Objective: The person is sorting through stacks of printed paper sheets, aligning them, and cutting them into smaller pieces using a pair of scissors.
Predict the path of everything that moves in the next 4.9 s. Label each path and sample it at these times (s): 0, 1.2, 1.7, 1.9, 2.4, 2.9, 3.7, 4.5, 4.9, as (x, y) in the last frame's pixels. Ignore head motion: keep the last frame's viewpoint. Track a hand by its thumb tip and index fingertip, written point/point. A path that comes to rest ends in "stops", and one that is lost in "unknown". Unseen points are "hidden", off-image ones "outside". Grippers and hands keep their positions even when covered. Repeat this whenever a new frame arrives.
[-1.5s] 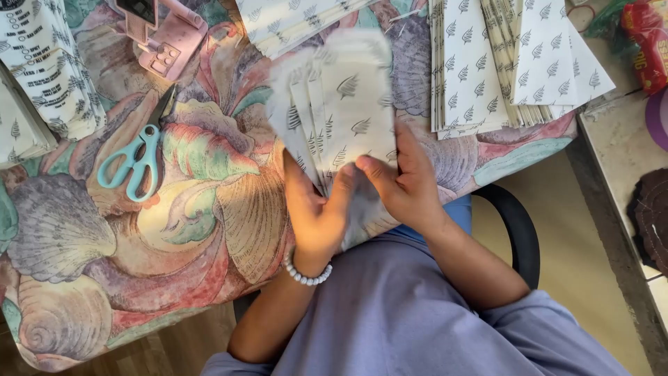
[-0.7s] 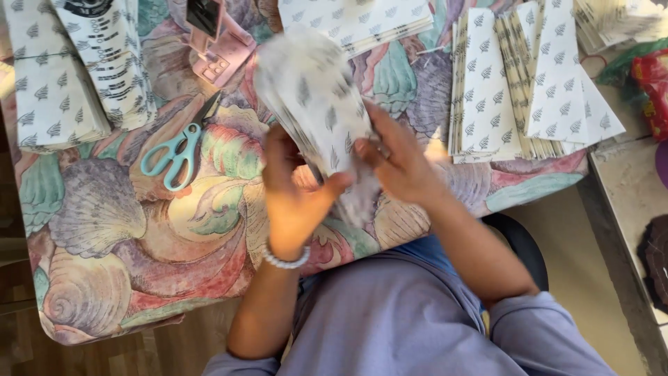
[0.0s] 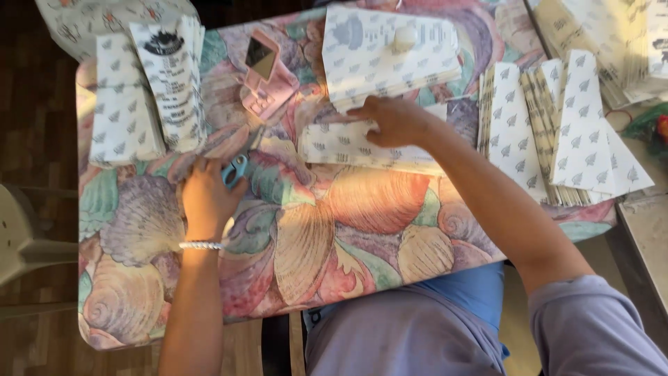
light blue scissors: (239, 163) (354, 142) (347, 150) stops
bunch of folded leaf-print papers: (511, 131) (511, 131) (511, 131) (515, 126) (434, 189) (423, 209) (522, 131) (441, 263) (394, 235)
left hand: (244, 184)/(224, 168) (390, 170)/(377, 147) (427, 240)/(424, 227) (420, 242)/(419, 230) (364, 257)/(331, 205) (363, 239)/(335, 177) (383, 222)/(391, 206) (358, 238)/(370, 235) (316, 232)/(316, 233)
right hand: (370, 136)/(348, 116) (556, 148)/(588, 136) (477, 137)/(532, 117) (492, 129)/(497, 150) (447, 238)/(442, 235) (485, 226)/(471, 222) (554, 134)/(549, 115) (453, 251)/(441, 227) (456, 219)/(466, 188)

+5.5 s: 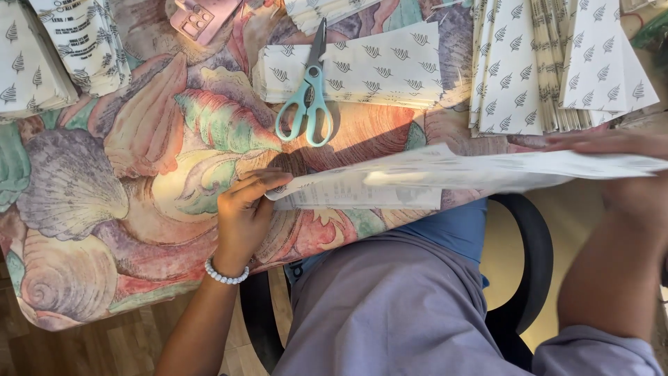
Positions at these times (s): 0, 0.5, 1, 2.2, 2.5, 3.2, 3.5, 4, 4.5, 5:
bunch of folded leaf-print papers: (438, 175) (458, 189) (437, 197) (394, 263) (424, 155) (389, 155) (408, 188) (386, 181) (413, 184) (388, 172)
left hand: (268, 190)/(289, 180) (306, 241)/(302, 202) (295, 223)/(295, 206) (312, 211)/(312, 134) (311, 162)/(312, 147) (289, 103)/(309, 128) (309, 141)/(312, 136) (308, 145)/(311, 132) (314, 145)/(318, 142) (324, 164)/(322, 139)
right hand: (597, 164)/(576, 148) (615, 176)/(568, 134) (501, 172)/(485, 150) (496, 267)/(471, 288) (480, 137)/(476, 130) (464, 197)/(443, 175) (647, 244)/(533, 243) (637, 193)/(604, 161) (557, 228)/(515, 209) (481, 263)/(434, 195)

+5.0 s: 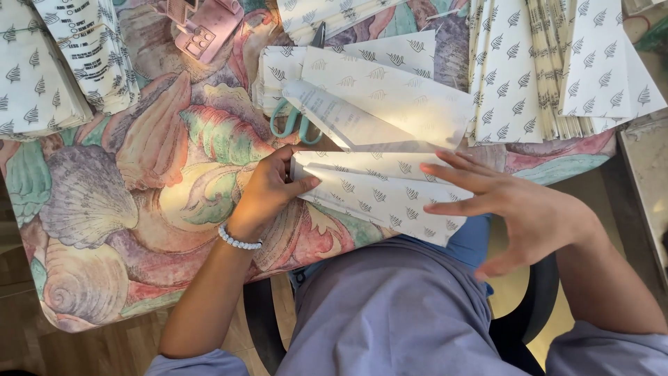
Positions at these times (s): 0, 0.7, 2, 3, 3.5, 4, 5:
bunch of folded leaf-print papers: (381, 188) (390, 196) (386, 190) (465, 112) (394, 138) (405, 96) (363, 69)
left hand: (319, 179)/(318, 156) (338, 189)/(335, 165) (336, 168)/(328, 148) (378, 122)/(351, 97) (359, 116)/(365, 114) (386, 154)/(389, 145) (290, 88)/(257, 63)
right hand: (472, 279)/(424, 212) (388, 193)/(380, 162) (404, 171)/(408, 181) (470, 101)/(456, 61) (392, 121)/(393, 99) (411, 146)/(459, 87) (397, 56)/(381, 49)

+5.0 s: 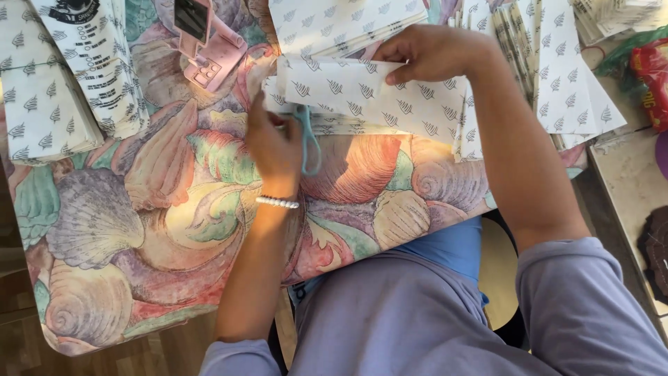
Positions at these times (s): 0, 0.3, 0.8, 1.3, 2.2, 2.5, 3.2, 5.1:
light blue scissors: (303, 120) (303, 127) (280, 131) (331, 149) stops
bunch of folded leaf-print papers: (360, 94) (356, 108) (345, 110) (335, 125) (344, 125) stops
bunch of folded leaf-print papers: hidden hidden hidden hidden (493, 90) (493, 90) (443, 125) (402, 224)
left hand: (293, 112)/(263, 90) (337, 147)/(281, 119) (297, 141)/(279, 115) (343, 160)/(317, 128) (373, 211)/(369, 198) (360, 208)/(356, 198) (345, 220)/(330, 199) (306, 226)/(312, 225)
right hand: (389, 82)/(375, 77) (380, 96)/(368, 83) (344, 106)/(334, 81) (331, 122)/(325, 101) (546, 97)/(552, 88) (506, 107)/(532, 85) (473, 196)/(482, 206) (473, 189)/(478, 184)

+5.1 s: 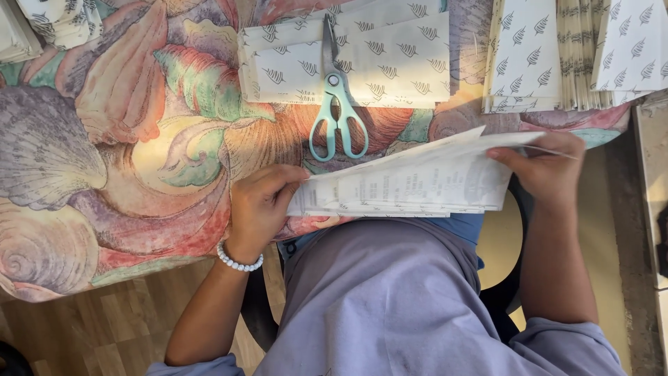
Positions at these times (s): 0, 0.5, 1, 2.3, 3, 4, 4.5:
bunch of folded leaf-print papers: (407, 183) (496, 231) (427, 180) (463, 193) (428, 187) (429, 195) (381, 193)
left hand: (298, 178)/(306, 177) (313, 217)/(317, 187) (314, 181)/(319, 168) (312, 204)/(323, 198) (313, 199)/(298, 160) (327, 219)/(315, 207) (313, 213)/(338, 195)
right hand: (495, 148)/(502, 143) (632, 162)/(595, 160) (489, 138)/(516, 145) unknown

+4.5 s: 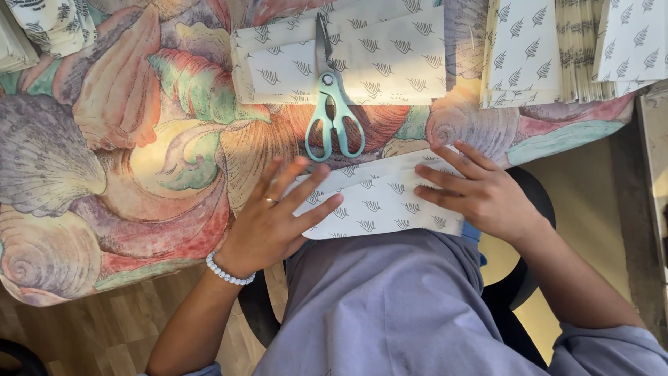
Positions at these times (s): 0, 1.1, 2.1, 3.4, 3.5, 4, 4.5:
bunch of folded leaf-print papers: (381, 195) (454, 154) (338, 82) stops
bunch of folded leaf-print papers: (522, 44) (522, 44) (522, 44) (396, 161) (391, 157) (384, 174) (502, 238)
left hand: (313, 217)/(337, 199) (387, 153)/(319, 119) (376, 116)/(354, 77) (322, 173)/(317, 164) (323, 173)/(307, 154) (307, 173)/(295, 164) (314, 209)/(316, 186)
right hand: (449, 190)/(417, 190) (482, 147)/(479, 135) (474, 41)/(525, 8) (439, 151)/(455, 89) (443, 141)/(464, 97) (470, 145)/(476, 135) unknown

